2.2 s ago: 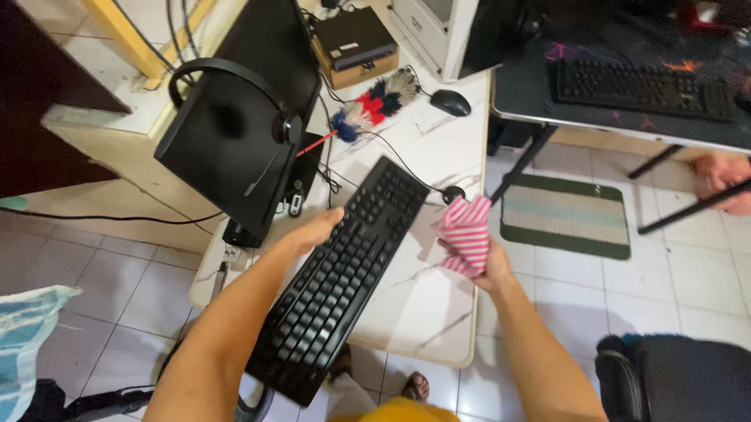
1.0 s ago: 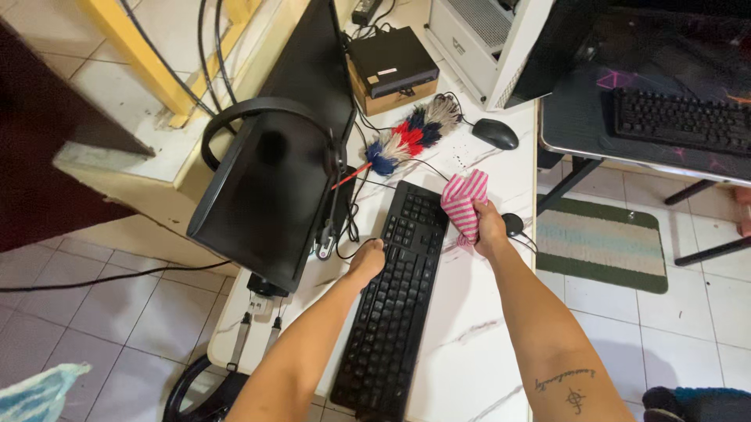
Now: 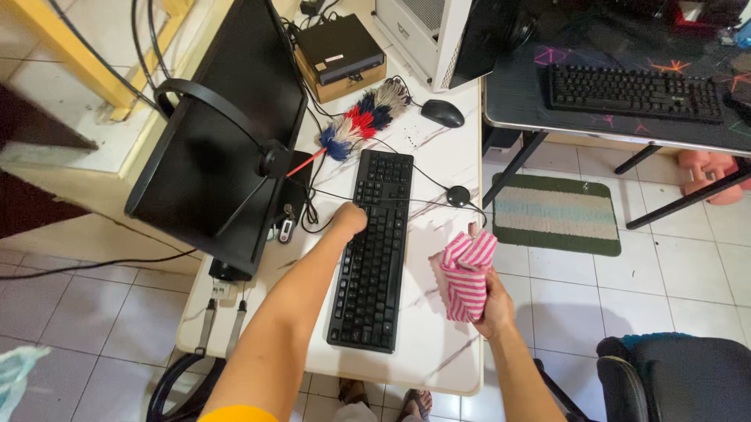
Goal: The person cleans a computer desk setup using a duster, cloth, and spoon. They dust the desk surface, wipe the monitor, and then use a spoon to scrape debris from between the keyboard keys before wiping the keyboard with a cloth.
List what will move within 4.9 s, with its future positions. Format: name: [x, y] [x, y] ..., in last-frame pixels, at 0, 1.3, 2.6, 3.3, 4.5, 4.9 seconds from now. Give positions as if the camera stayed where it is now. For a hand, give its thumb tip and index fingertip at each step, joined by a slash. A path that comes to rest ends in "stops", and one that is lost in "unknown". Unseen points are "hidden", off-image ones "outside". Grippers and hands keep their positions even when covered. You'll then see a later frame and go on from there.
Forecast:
black keyboard: [372, 249] [425, 213] stops
pink striped cloth: [466, 274] [289, 345] [585, 185] [543, 167] [449, 141] [416, 110]
multicolored duster: [360, 121] [360, 121] [369, 116] outside [430, 138] [451, 152]
brown-handled utensil: hidden [330, 310] [343, 261] stops
left hand: [367, 209]/[364, 212] [274, 300]/[271, 295] [344, 134]/[336, 125] [376, 50]/[363, 35] [456, 169]/[449, 171] [483, 159]/[462, 184]
right hand: [485, 269]/[475, 255] [317, 313]/[322, 292] [597, 161]/[572, 164] [555, 161]/[550, 156] [457, 141]/[445, 152] [429, 106]/[417, 113]

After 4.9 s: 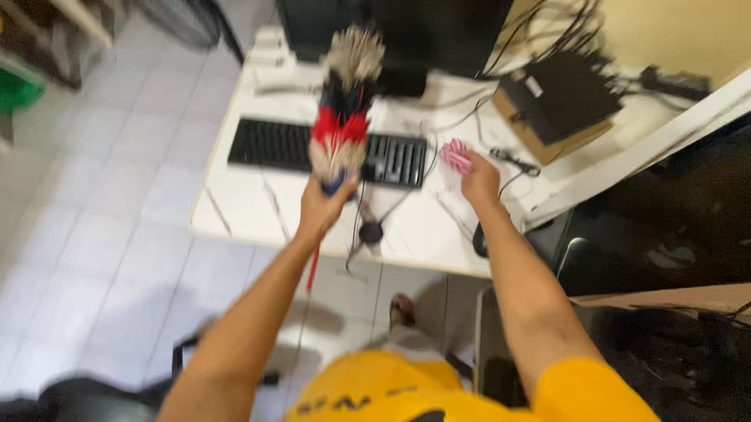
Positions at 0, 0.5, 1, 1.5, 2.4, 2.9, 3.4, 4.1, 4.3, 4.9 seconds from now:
pink striped cloth: [458, 157] [340, 278] [259, 277] [451, 173] [438, 113] outside outside outside outside outside
multicolored duster: [341, 127] [300, 148] [196, 168] [343, 109] [350, 137] outside outside outside outside outside
left hand: [353, 179]/[336, 168] [310, 196]/[286, 193] [222, 213]/[209, 211] [338, 154]/[331, 151] [327, 176]/[320, 175] [244, 60]/[234, 55] outside outside outside outside
right hand: [469, 174]/[455, 159] [361, 256]/[343, 253] [283, 263]/[261, 255] [438, 187]/[437, 152] [442, 130]/[436, 104] [475, 3]/outside [446, 36]/[437, 5] [455, 24]/outside [403, 34]/outside [331, 11]/outside

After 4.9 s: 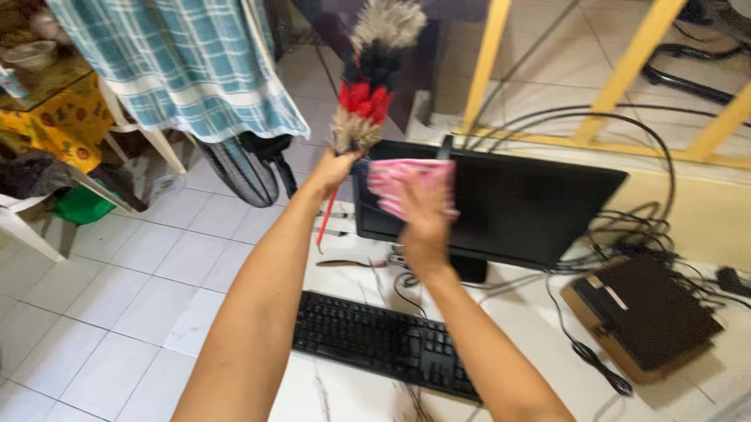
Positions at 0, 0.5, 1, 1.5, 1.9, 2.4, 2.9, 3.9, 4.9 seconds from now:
pink striped cloth: [411, 189] [374, 213] [514, 129] [523, 158] [431, 145] [443, 159] [508, 151] [438, 235] [573, 186]
multicolored duster: [365, 100] [389, 101] [374, 76] [434, 111] [362, 97] [350, 97] [353, 93] [365, 95] [415, 123]
black headset: [446, 150] [446, 150] [446, 150] [410, 213] [365, 189] [358, 189] [358, 183] [364, 181] [419, 205]
left hand: [363, 148]/[356, 136] [370, 150]/[365, 145] [386, 138]/[373, 128] [424, 168]/[414, 151] [374, 157]/[371, 148] [368, 152]/[361, 141] [369, 145]/[367, 133] [368, 151]/[369, 145] [418, 178]/[412, 162]
right hand: [418, 217]/[403, 185] [376, 225]/[361, 194] [519, 168]/[532, 121] [521, 168]/[529, 147] [429, 155]/[429, 134] [455, 175]/[445, 158] [493, 164]/[494, 143] [438, 247]/[415, 234] [558, 180]/[556, 157]

